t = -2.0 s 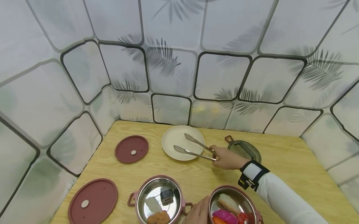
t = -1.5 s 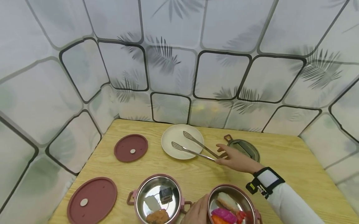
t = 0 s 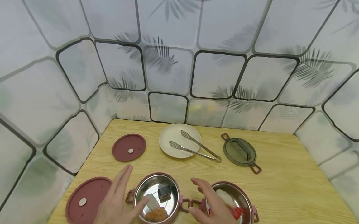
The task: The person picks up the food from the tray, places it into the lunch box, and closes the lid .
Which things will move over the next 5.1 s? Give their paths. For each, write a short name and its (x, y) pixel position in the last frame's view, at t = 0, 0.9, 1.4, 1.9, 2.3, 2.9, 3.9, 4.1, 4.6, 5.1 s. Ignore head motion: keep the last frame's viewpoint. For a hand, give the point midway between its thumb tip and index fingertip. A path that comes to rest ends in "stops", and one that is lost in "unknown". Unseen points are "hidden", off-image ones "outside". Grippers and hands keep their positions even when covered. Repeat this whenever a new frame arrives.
maroon round lid: (90, 200) (95, 196) (104, 187) (152, 190) (160, 196) (160, 195) (158, 197) (158, 195) (156, 200) (159, 197)
left hand: (142, 180) (106, 185) (115, 179) (162, 186) (173, 195) (172, 193) (169, 194) (169, 195) (161, 181) (161, 179)
right hand: (190, 191) (174, 200) (175, 200) (177, 197) (177, 194) (175, 194) (160, 180) (158, 181) stops

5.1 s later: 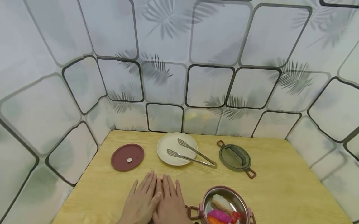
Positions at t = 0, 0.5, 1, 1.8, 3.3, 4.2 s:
left hand: (159, 184) (161, 187) (161, 187) (161, 187) (133, 148) (132, 154)

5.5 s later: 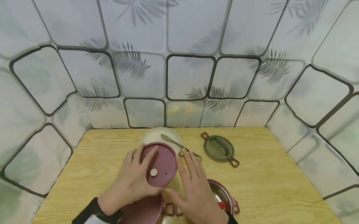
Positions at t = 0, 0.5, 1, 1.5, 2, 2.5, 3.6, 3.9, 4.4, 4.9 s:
maroon round lid: (156, 166) (180, 188) (197, 197) (206, 199) (210, 200) (213, 203) (211, 203) (212, 202) (211, 202) (209, 201)
left hand: (161, 167) (184, 190) (198, 199) (208, 200) (212, 200) (212, 201) (209, 187) (208, 186) (206, 183) (206, 184)
right hand: (173, 173) (180, 191) (200, 197) (209, 198) (214, 199) (213, 192) (211, 180) (217, 184) (209, 188) (202, 189)

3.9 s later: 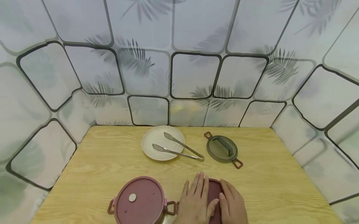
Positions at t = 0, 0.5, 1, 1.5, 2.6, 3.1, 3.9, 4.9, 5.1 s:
left hand: (211, 187) (209, 184) (208, 185) (219, 196) (217, 195) (214, 198) (214, 201) (212, 200) (206, 197)
right hand: (220, 185) (212, 189) (204, 189) (221, 182) (218, 184) (218, 184) (217, 184) (217, 187) (222, 194)

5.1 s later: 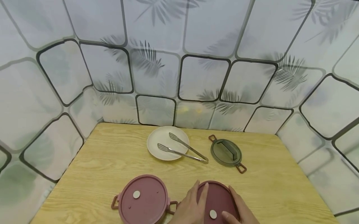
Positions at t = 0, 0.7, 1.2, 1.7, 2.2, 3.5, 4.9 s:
maroon round lid: (215, 205) (215, 206) (217, 200) (203, 191) (176, 187) (144, 187) (142, 193)
pink steel lunch box tier with colorful food: hidden (216, 213) (216, 209) (202, 201) (176, 198) (144, 200) (143, 205)
left hand: (209, 199) (207, 203) (206, 200) (194, 193) (168, 191) (129, 187) unknown
right hand: (225, 197) (230, 208) (230, 201) (217, 192) (190, 192) (159, 188) (162, 196)

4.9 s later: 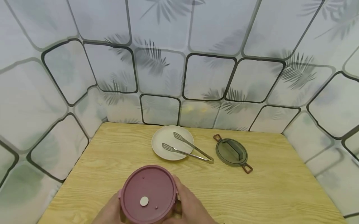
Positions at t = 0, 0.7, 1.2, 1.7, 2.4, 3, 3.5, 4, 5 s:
maroon round lid: (148, 194) (175, 189) stops
pink steel lunch box tier with colorful food: (149, 206) (175, 203) stops
right hand: (168, 197) (189, 197) (196, 195) (198, 195) (199, 193) (197, 195) (201, 188) (195, 175) (195, 176)

